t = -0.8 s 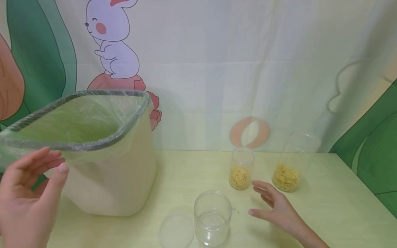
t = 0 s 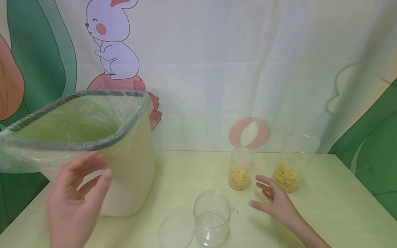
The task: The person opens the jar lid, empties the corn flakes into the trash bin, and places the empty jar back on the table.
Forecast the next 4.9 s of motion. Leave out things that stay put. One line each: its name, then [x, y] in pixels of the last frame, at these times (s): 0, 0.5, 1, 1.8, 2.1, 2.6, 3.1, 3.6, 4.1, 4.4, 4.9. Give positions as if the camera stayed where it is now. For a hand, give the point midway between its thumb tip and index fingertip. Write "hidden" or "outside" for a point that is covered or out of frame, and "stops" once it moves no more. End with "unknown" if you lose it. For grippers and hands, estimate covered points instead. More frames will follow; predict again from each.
small translucent round lid: [242, 154] [242, 154] [242, 154] [242, 154] [242, 155] [242, 155] [241, 155] [239, 156] [237, 160] [235, 164] [232, 167]
left hand: [113, 161] [140, 164] [162, 164] [189, 163] [197, 164] [210, 164] [218, 163] [221, 162] [226, 159] [228, 160] [229, 162]
right hand: [248, 183] [247, 177] [244, 174] [240, 169] [239, 169] [237, 170] [237, 170] [239, 171] [240, 175] stops

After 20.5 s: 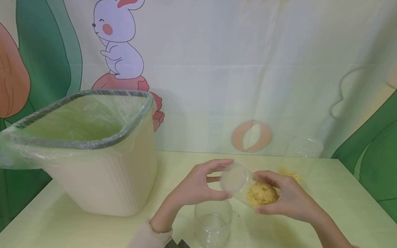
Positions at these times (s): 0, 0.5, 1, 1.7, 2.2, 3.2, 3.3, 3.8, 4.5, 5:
small clear jar of corn flakes: [251, 188] [252, 187] [254, 185] [258, 180] [260, 180] [261, 180] [261, 179] [260, 181] stops
small translucent round lid: [234, 178] [235, 177] [233, 175] [224, 169] [221, 166] [219, 166] [219, 166] [219, 169] [220, 174] [220, 176]
left hand: [230, 174] [230, 173] [228, 169] [223, 165] [220, 163] [219, 162] [219, 162] [219, 164] [221, 169] [221, 171]
right hand: [248, 187] [249, 186] [251, 184] [255, 180] [258, 179] [258, 178] [258, 179] [257, 179] stops

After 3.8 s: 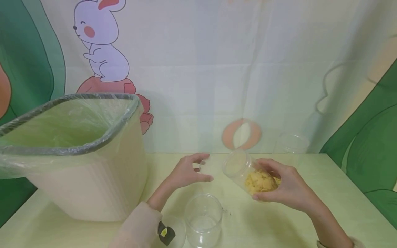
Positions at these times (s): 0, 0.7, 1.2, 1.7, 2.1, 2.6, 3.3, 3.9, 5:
small translucent round lid: [210, 167] [212, 172] [212, 175] [213, 181] [212, 184] [211, 187] stops
left hand: [210, 163] [212, 168] [213, 170] [213, 174] [212, 177] [211, 179] [212, 180] [211, 177] [208, 165]

